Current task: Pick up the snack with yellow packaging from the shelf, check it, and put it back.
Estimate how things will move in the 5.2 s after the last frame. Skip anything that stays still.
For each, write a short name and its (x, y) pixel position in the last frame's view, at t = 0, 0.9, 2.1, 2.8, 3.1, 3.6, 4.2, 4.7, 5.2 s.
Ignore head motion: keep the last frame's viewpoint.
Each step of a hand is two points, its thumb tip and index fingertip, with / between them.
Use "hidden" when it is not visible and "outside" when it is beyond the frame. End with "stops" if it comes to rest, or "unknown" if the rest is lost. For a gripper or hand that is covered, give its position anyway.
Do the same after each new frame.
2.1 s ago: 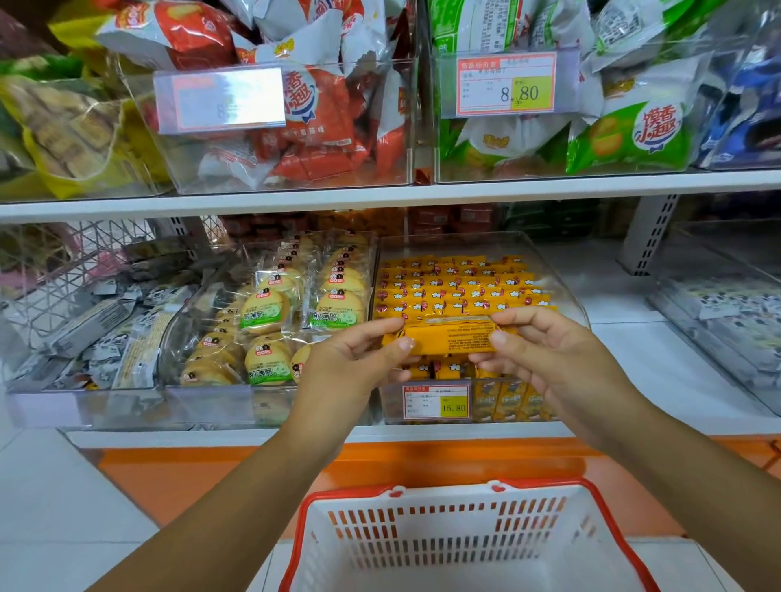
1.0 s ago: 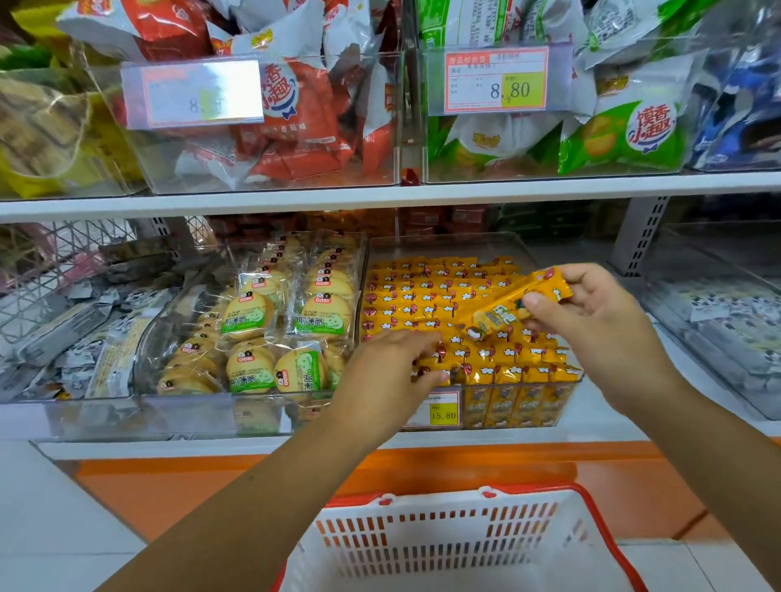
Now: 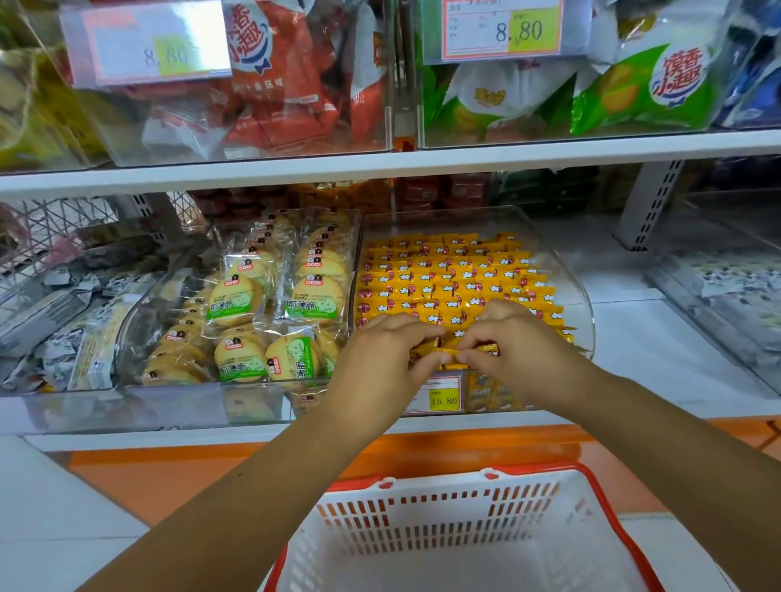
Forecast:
yellow snack pack: (456, 358) hidden (470, 370) stops
yellow snack pack: (485, 362) (497, 323) (449, 311) (455, 310) (455, 309) (459, 302) (462, 307) (470, 304) (536, 288)
left hand: (447, 351)/(445, 323) (468, 353)/(469, 313) (396, 331)/(405, 292) (395, 305)/(404, 299) (400, 318)/(403, 306) (401, 322)/(400, 295) (394, 302)/(391, 289) (415, 314)/(419, 291) (482, 335)/(465, 300)
right hand: (455, 351)/(453, 353) (531, 292)/(517, 282) (511, 322)/(492, 293) (513, 305)/(508, 292) (509, 316)/(498, 285) (521, 312)/(502, 275) (518, 311)/(511, 312) (503, 320)/(502, 276) (551, 273)/(554, 256)

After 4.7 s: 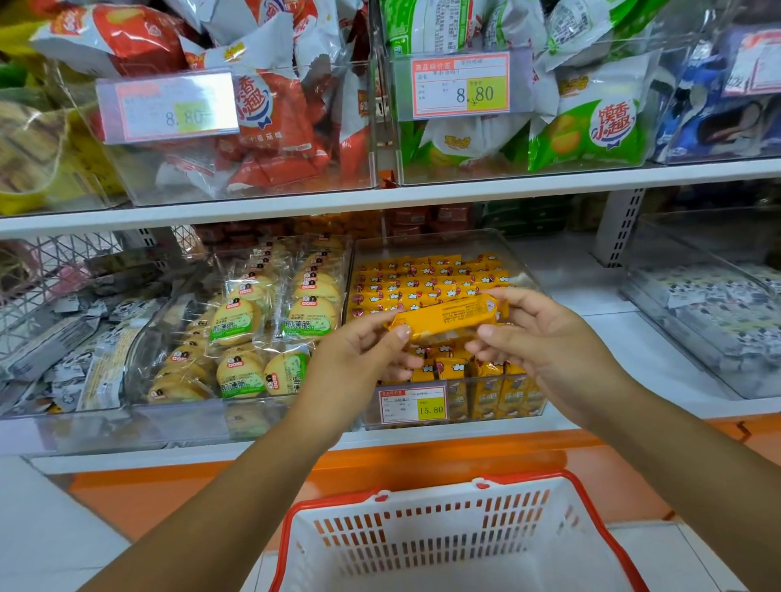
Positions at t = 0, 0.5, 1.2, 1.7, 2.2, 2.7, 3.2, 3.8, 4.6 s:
yellow snack pack: (447, 319) (502, 303) (466, 357) (470, 384) stops
yellow snack pack: (486, 388) (486, 388) (486, 388) (486, 388) (495, 352) (467, 317) (451, 326) (445, 321) (453, 321)
left hand: (401, 329)/(405, 309) (462, 347)/(448, 316) (440, 356)/(442, 354) (449, 365)/(456, 343) (466, 377)/(468, 355) (440, 349)/(443, 311) (409, 331)/(411, 316) (397, 326)/(412, 323) (403, 332)/(404, 312)
right hand: (479, 333)/(477, 293) (519, 290)/(521, 275) (467, 356)/(453, 333) (475, 355)/(463, 361) (494, 326)/(482, 332) (520, 297)/(503, 291) (500, 323)/(488, 308) (497, 320)/(488, 314) (493, 329)/(490, 308)

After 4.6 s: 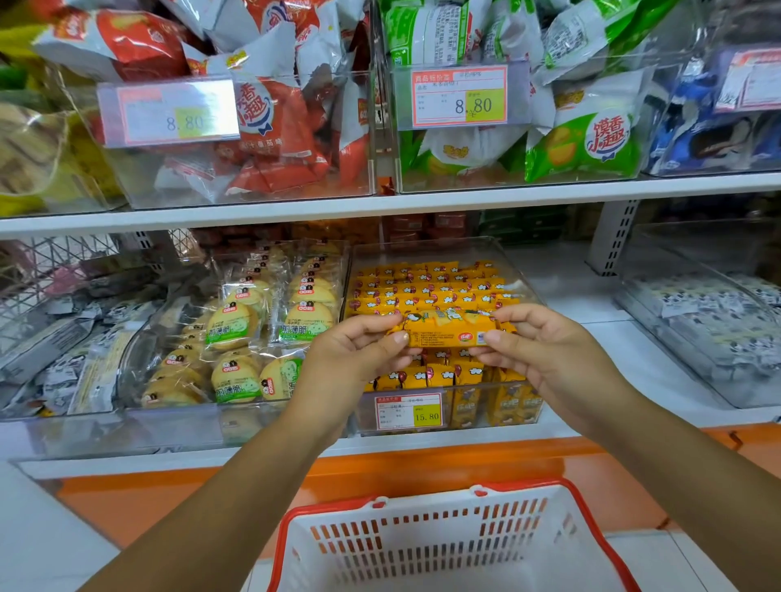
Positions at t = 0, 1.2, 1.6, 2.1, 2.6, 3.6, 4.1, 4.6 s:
yellow snack pack: (449, 328) (444, 329) (446, 330) (453, 323) (497, 313) (487, 377) hidden hidden
yellow snack pack: (502, 399) (502, 399) (502, 399) (502, 399) (502, 399) (502, 399) (514, 375) (532, 344)
left hand: (400, 338)/(401, 318) (391, 323)/(387, 320) (402, 339)/(401, 321) (406, 345)/(403, 317) (439, 344)/(440, 321) (462, 365)/(464, 363) (482, 385)/(491, 367) (487, 381)/(494, 349)
right hand: (489, 337)/(486, 316) (495, 323)/(495, 312) (494, 332)/(485, 313) (502, 335)/(492, 294) (523, 298)/(521, 289) (486, 361)/(489, 370) (513, 362)/(504, 365) (545, 310)/(533, 312)

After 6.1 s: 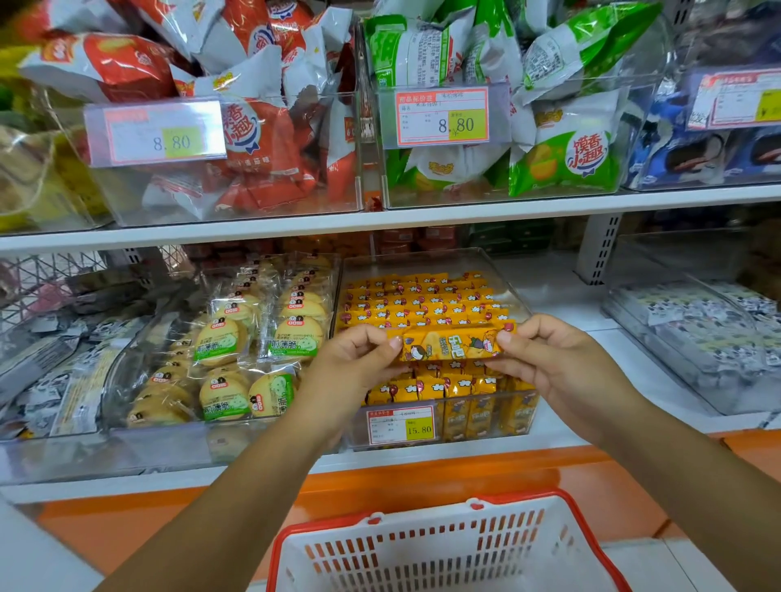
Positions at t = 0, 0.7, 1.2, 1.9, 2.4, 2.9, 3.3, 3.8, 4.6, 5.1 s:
yellow snack pack: (451, 343) (454, 335) (452, 329) (459, 340) (470, 338) (548, 332) (511, 370) (515, 413) stops
yellow snack pack: (520, 406) (520, 406) (520, 406) (520, 406) (520, 406) (520, 406) (520, 406) (520, 406) (526, 383) (541, 346)
left hand: (398, 341)/(397, 358) (401, 341)/(404, 330) (398, 347)/(397, 327) (401, 335)/(407, 324) (419, 345)/(426, 349) (491, 374)/(483, 347) (477, 372)/(479, 371) (490, 377)/(493, 347) (498, 392)/(503, 370) (488, 378)/(480, 330)
right hand: (501, 339)/(507, 348) (502, 339)/(491, 319) (503, 344)/(482, 323) (505, 328)/(498, 326) (507, 328)/(494, 318) (555, 320)/(563, 305) (505, 369)/(491, 351) (507, 365)/(489, 363) (528, 364)/(521, 370) (559, 314)/(540, 319)

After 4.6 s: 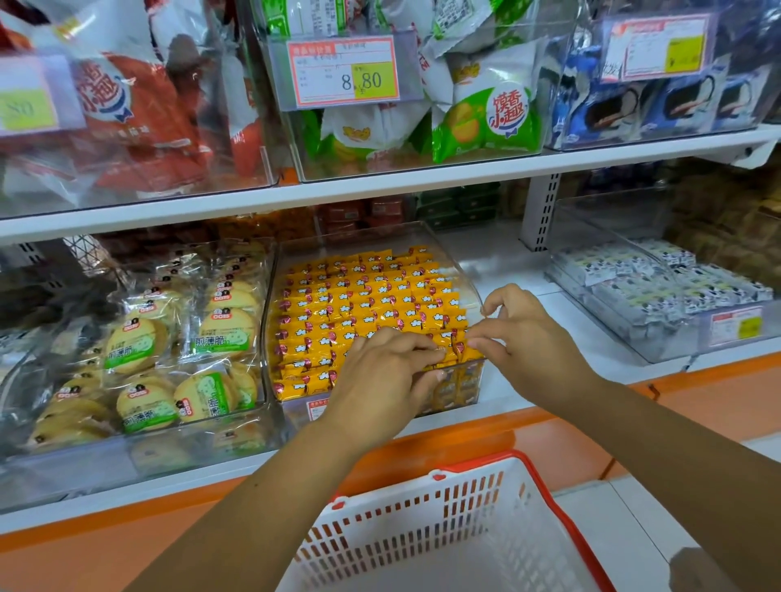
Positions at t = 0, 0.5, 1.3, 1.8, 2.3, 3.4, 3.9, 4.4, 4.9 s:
yellow snack pack: (467, 355) (469, 318) (388, 354) (386, 340) (388, 338) (385, 326) (389, 328) (393, 327) (491, 291)
left hand: (442, 367)/(446, 344) (427, 354)/(418, 306) (359, 360)/(353, 340) (328, 339)/(346, 321) (333, 344)/(329, 363) (334, 356)/(332, 320) (331, 339)/(329, 327) (343, 346)/(348, 332) (443, 338)/(432, 307)
right hand: (470, 335)/(465, 342) (490, 282)/(473, 290) (430, 338)/(434, 333) (441, 327)/(418, 313) (442, 322)/(436, 339) (442, 335)/(426, 304) (438, 320)/(443, 319) (437, 330)/(430, 298) (504, 288)/(508, 261)

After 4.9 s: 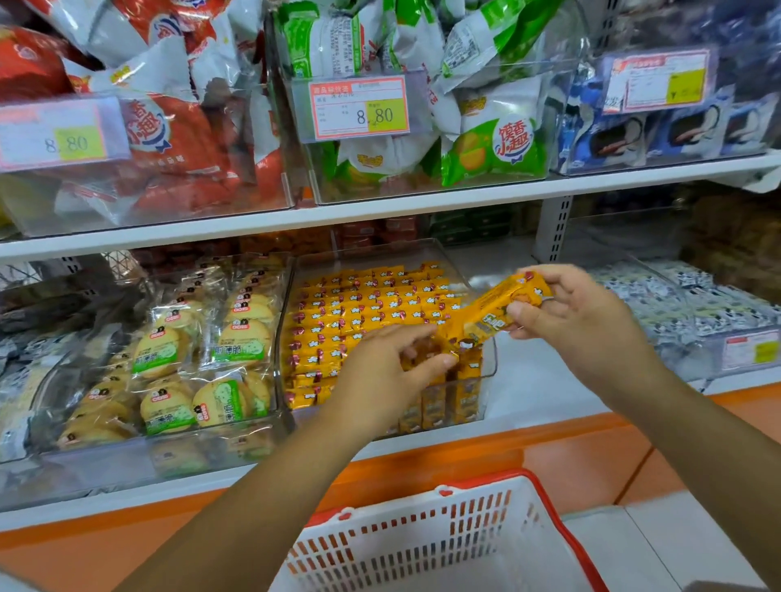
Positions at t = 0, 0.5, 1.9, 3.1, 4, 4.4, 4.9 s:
yellow snack pack: (494, 310) (513, 321) (480, 360) hidden hidden hidden hidden
yellow snack pack: hidden hidden hidden (470, 339) (401, 354) (405, 341) (403, 346)
left hand: (449, 354)/(440, 323) (481, 365)/(467, 361) (483, 356)/(485, 337) (465, 392)/(476, 356) (360, 367)/(364, 339) (357, 374)/(365, 329) (344, 352)/(334, 339)
right hand: (510, 307)/(514, 281) (523, 313)/(522, 298) (485, 333)/(479, 299) (470, 319)/(467, 324) (447, 344)/(435, 337) (455, 346)/(438, 320) (448, 335)/(463, 328)

